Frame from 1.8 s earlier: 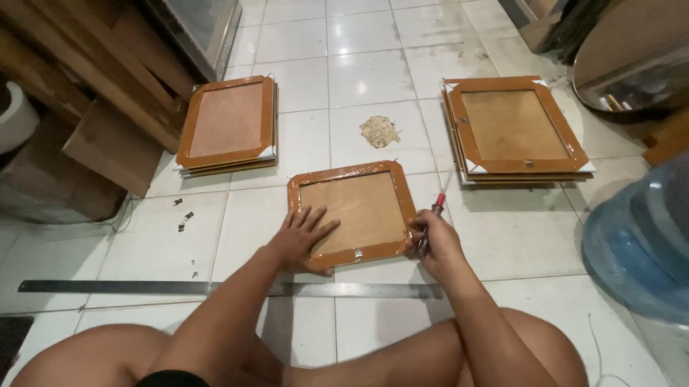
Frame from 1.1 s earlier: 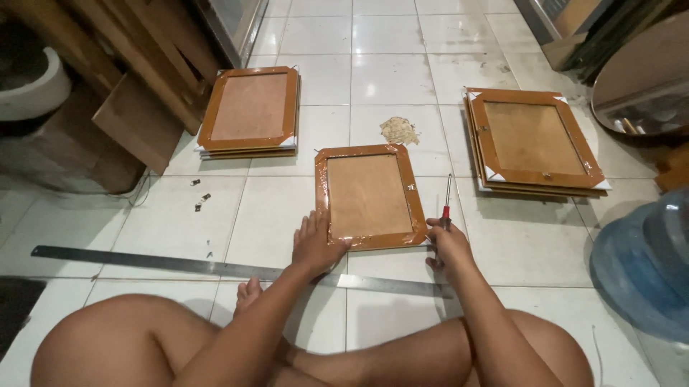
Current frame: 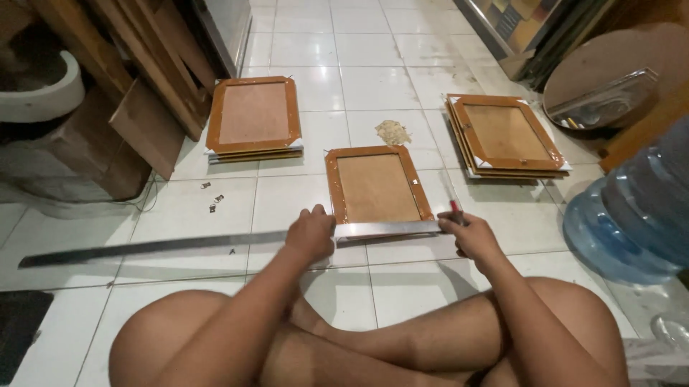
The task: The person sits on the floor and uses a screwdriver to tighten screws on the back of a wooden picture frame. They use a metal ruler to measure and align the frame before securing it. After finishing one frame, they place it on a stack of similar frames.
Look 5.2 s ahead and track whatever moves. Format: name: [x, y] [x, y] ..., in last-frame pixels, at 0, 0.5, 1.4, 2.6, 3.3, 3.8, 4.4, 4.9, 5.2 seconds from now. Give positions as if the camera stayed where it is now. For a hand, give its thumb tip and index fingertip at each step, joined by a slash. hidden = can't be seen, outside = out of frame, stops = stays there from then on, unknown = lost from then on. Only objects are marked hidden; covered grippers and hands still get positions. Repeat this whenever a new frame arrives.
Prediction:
screwdriver with red collar: [455, 210] [456, 196] [434, 205] [433, 207] [456, 176] [435, 195] [427, 210] [417, 213] [415, 214]
long steel ruler: [243, 240] [242, 233] [232, 242] [229, 242] stops
left hand: [323, 243]/[328, 233] [331, 216]/[317, 221] [327, 223]/[327, 217] stops
right hand: [439, 224]/[442, 218] [440, 205]/[442, 204] [431, 220]/[433, 211] [429, 222]/[432, 214] [451, 195]/[459, 156] [444, 182]/[425, 183] [406, 207]/[412, 211] [398, 214]/[401, 218] [400, 215]/[400, 218]

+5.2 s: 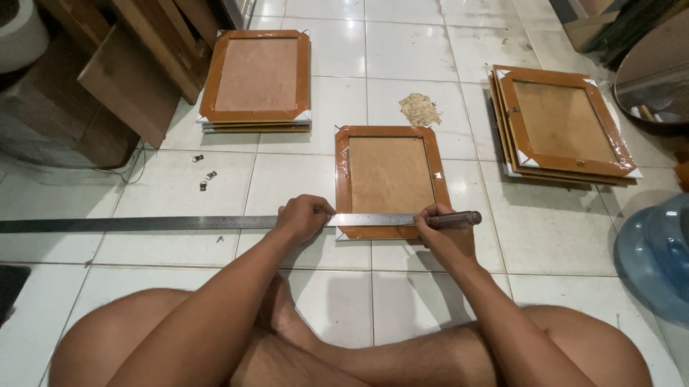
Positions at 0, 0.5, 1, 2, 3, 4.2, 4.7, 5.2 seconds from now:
screwdriver with red collar: [436, 221] [433, 223] [431, 224] [424, 227] [472, 212] [344, 232] [205, 175] [217, 184]
long steel ruler: [222, 223] [222, 223] [222, 223] [223, 224] [225, 224] [210, 250] stops
left hand: [325, 216]/[332, 214] [325, 216]/[333, 214] [325, 217]/[333, 214] [324, 217]/[332, 215] [325, 219]/[331, 216] [192, 197]/[194, 200] [200, 216]/[203, 207] [208, 223]/[217, 222]
right hand: [417, 220]/[417, 223] [416, 223]/[417, 224] [415, 222]/[415, 225] [406, 225]/[410, 229] [447, 203]/[447, 219] [328, 235]/[337, 246] [205, 182]/[203, 179] [215, 190]/[212, 184]

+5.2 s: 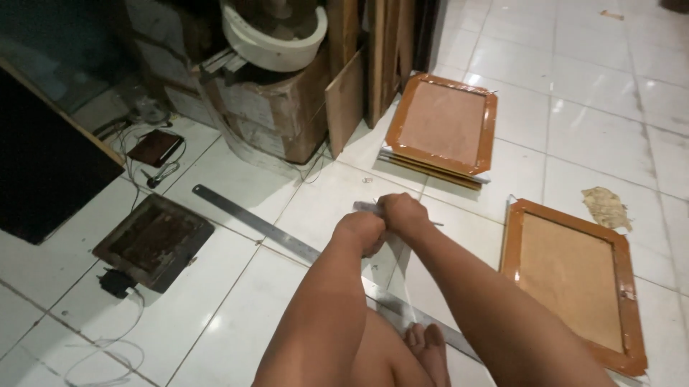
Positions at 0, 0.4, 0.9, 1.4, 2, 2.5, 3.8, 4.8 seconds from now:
screwdriver with red collar: [385, 213] [414, 239] [568, 318] outside outside [658, 382] [631, 361] [687, 371]
small metal hanger clip: hidden hidden hidden hidden hidden [630, 371] [594, 359] [567, 349]
tiny screw: hidden hidden hidden hidden hidden [573, 349] [567, 343] [562, 336]
left hand: [366, 247]/[372, 248] [374, 244]/[378, 240] [492, 306]/[501, 303] [473, 302]/[474, 307] [534, 330]/[533, 326] [589, 359]/[578, 344] [580, 336]/[568, 336] [558, 344]/[557, 336]
right hand: [383, 219]/[379, 211] [410, 255]/[413, 240] [555, 323]/[545, 312] outside/[671, 386] [651, 386]/[651, 381] [620, 372]/[625, 365] [611, 362]/[608, 351] [688, 377]/outside

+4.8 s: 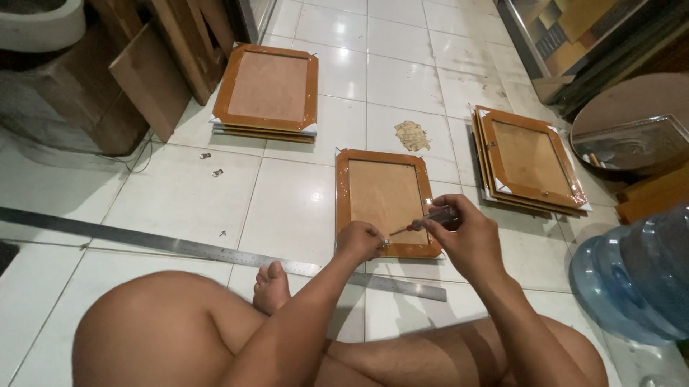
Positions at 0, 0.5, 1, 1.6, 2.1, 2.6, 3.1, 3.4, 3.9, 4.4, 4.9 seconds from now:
screwdriver with red collar: [424, 223] [420, 224] [417, 225] [407, 222] [407, 222] [403, 223] [412, 229] [406, 230] [405, 230] [408, 230] [410, 232]
left hand: [382, 243]/[382, 238] [383, 242]/[383, 238] [384, 242]/[383, 236] [381, 242]/[385, 239] [383, 241]/[385, 239] [376, 257]/[377, 242] [365, 258]/[381, 248] [366, 265]/[382, 255] [368, 273]/[385, 257] [377, 280]/[388, 254] [378, 280]/[388, 253]
right hand: [424, 226]/[433, 204] [423, 225]/[431, 205] [417, 226]/[426, 206] [416, 225]/[403, 218] [416, 223]/[408, 215] [410, 221]/[404, 213] [407, 228]/[427, 220] [413, 226]/[405, 226] [401, 228]/[404, 208] [415, 218]/[423, 225] [423, 227]/[405, 233]

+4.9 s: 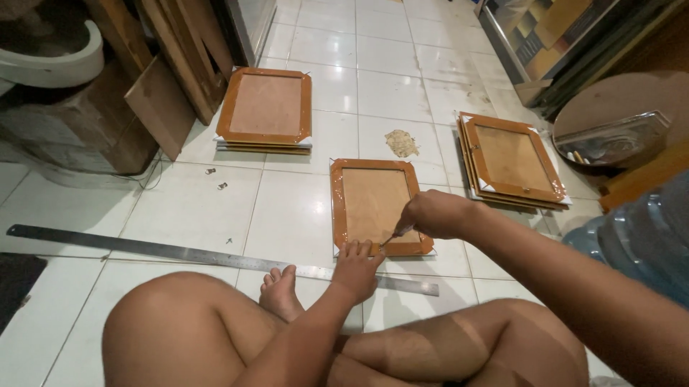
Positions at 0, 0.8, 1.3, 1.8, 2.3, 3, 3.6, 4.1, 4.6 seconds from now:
right hand: [412, 225]/[396, 231] [416, 224]/[399, 230] [408, 222]/[423, 223] [402, 218]/[408, 222] [422, 227]/[400, 231] [415, 222]/[388, 215] [403, 218]/[413, 223] [410, 222]/[395, 221] [415, 222]/[391, 215]

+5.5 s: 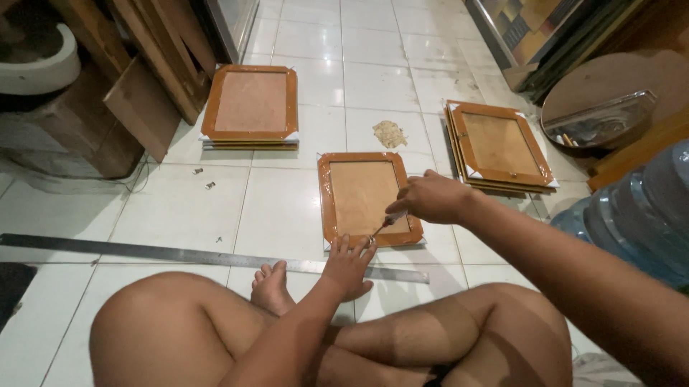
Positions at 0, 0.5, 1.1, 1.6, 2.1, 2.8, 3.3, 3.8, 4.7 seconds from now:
screwdriver with red collar: [390, 219] [393, 219] [389, 221] [392, 223] [392, 221] [386, 221] [389, 225] [405, 223] [392, 224]
right hand: [413, 210]/[388, 211] [395, 211]/[405, 217] [389, 208]/[395, 210] [412, 217]/[388, 221] [389, 213]/[397, 217] [381, 213]/[389, 219] [404, 222]/[391, 228] [404, 216]/[416, 209] [409, 220]/[390, 224]

